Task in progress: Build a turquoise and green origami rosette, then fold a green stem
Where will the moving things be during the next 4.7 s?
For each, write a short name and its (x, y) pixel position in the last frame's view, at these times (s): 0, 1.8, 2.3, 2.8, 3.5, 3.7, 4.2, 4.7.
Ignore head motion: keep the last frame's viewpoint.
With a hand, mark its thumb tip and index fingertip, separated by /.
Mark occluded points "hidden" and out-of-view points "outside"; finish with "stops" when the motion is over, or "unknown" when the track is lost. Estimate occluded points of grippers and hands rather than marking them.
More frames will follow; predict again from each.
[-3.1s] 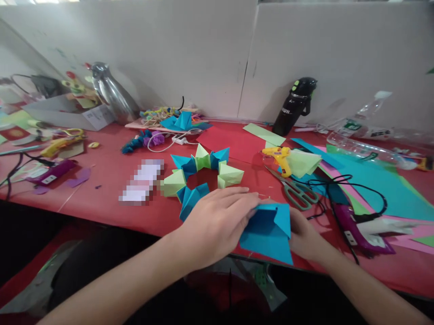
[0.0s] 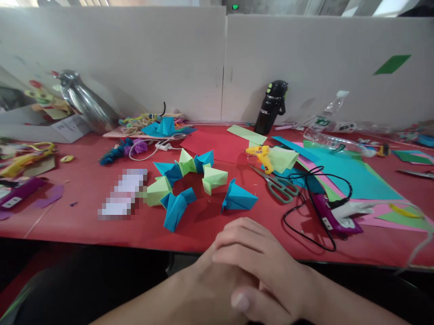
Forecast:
turquoise folded paper module: (238, 197) (238, 197) (238, 197) (238, 197) (238, 217) (243, 218) (233, 222) (232, 222)
left hand: (249, 266)/(253, 261) (240, 247)/(245, 239) (239, 242)/(234, 249) (226, 224)/(213, 244) (223, 220)/(225, 220) (225, 226)/(228, 220) (177, 199)/(186, 193) (180, 203)/(189, 205)

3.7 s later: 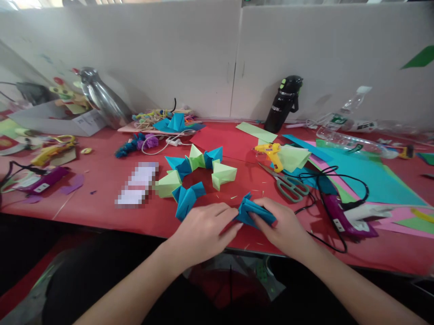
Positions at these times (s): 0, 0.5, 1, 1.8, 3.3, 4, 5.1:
turquoise folded paper module: (252, 212) (242, 216) (240, 216) (232, 215) (210, 207) stops
yellow hot glue gun: (271, 153) (271, 153) (271, 153) (271, 153) (279, 139) (213, 177) (212, 180)
left hand: (234, 219)/(236, 214) (188, 191)/(196, 186) (190, 195)/(198, 198) (190, 202)/(196, 201) (183, 203)/(178, 194) (183, 196)/(180, 191) (182, 196)/(178, 190)
right hand: (252, 216)/(248, 208) (245, 218)/(241, 219) (243, 219)/(238, 219) (233, 220)/(232, 218) (269, 150)/(265, 147) (219, 190)/(210, 183) (217, 192)/(211, 188)

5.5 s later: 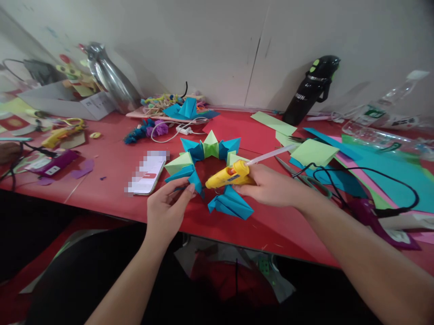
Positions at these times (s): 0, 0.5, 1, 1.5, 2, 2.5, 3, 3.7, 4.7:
turquoise folded paper module: (231, 204) (231, 204) (231, 204) (231, 204) (231, 204) (216, 198) (207, 194) (201, 196) (203, 191)
yellow hot glue gun: (229, 175) (262, 151) (290, 148) (274, 157) stops
left hand: (197, 187)/(191, 180) (197, 187)/(190, 179) (197, 189)/(192, 182) (195, 191)/(192, 185) (193, 196)/(192, 188) (189, 200)/(184, 188) (189, 204)/(188, 189) (190, 200)/(188, 192) (186, 204)/(197, 194)
right hand: (237, 187)/(230, 186) (259, 167)/(255, 158) (282, 156)/(285, 154) (267, 166)/(275, 160) (247, 220)/(251, 198) (219, 204)/(224, 209) (210, 199)/(215, 206) (203, 205)/(209, 210) (200, 195)/(206, 201)

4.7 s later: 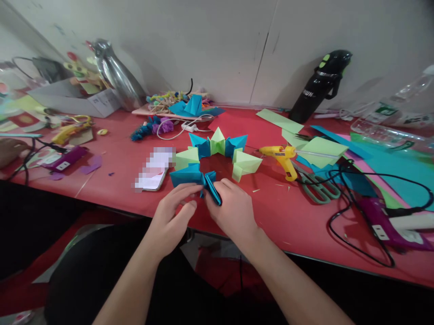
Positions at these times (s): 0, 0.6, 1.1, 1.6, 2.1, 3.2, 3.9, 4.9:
turquoise folded paper module: (211, 187) (212, 184) (197, 182) (191, 188) (185, 186) stops
left hand: (194, 199)/(205, 189) (190, 190)/(189, 181) (197, 204)/(197, 178) (185, 191)/(186, 182) (182, 191)/(180, 176) (183, 190)/(179, 173) (184, 193)/(176, 171) (186, 191)/(182, 176)
right hand: (207, 191)/(213, 197) (210, 190)/(215, 197) (200, 209)/(188, 188) (212, 181)/(205, 177) (199, 189)/(196, 187) (199, 189)/(194, 192) (197, 187)/(196, 193) (196, 188)/(201, 196)

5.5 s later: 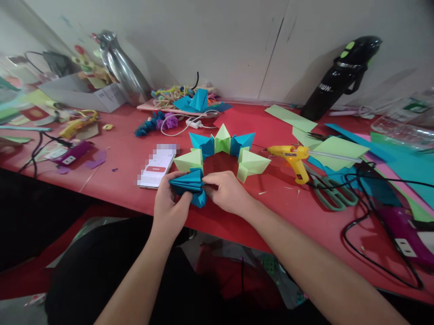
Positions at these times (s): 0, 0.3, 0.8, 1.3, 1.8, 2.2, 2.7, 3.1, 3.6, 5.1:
turquoise folded paper module: (190, 187) (191, 187) (192, 187) (193, 186) (194, 186) (191, 191) (193, 185) (205, 185) stops
left hand: (192, 191)/(185, 174) (192, 191)/(186, 177) (185, 184)/(183, 177) (183, 183)/(182, 178) (183, 183)/(182, 177) (180, 185)/(181, 178) (184, 184)/(183, 177) (197, 192)/(188, 172) (203, 194)/(182, 165) (207, 195)/(200, 178)
right hand: (203, 187)/(210, 196) (202, 188)/(206, 195) (202, 193)/(203, 193) (210, 188)/(209, 194) (204, 188)/(205, 194) (200, 194)/(202, 196) (206, 182)/(200, 184) (216, 200)/(211, 180) (222, 188)/(220, 190) (219, 179)/(218, 184)

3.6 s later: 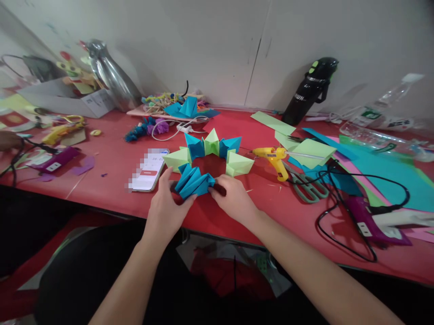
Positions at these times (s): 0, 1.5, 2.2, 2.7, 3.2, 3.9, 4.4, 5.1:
turquoise folded paper module: (199, 185) (198, 184) (199, 186) (190, 186) (191, 185) (183, 178) (162, 181) (174, 178)
turquoise and green origami rosette: (212, 148) (212, 148) (211, 149) (210, 151) (209, 151) (206, 150) (201, 151) (199, 151)
yellow hot glue gun: (273, 158) (273, 158) (273, 158) (273, 158) (273, 158) (274, 157) (257, 171) (228, 194)
left hand: (194, 195)/(173, 168) (198, 195)/(191, 180) (194, 192)/(191, 177) (176, 188)/(186, 179) (217, 213)/(219, 205) (199, 186)/(191, 169) (179, 183)/(179, 173) (181, 185)/(171, 178)
right hand: (211, 188)/(210, 190) (209, 180)/(208, 185) (241, 174)/(239, 157) (241, 182)/(230, 177) (242, 181)/(240, 177) (275, 175)/(291, 160) unknown

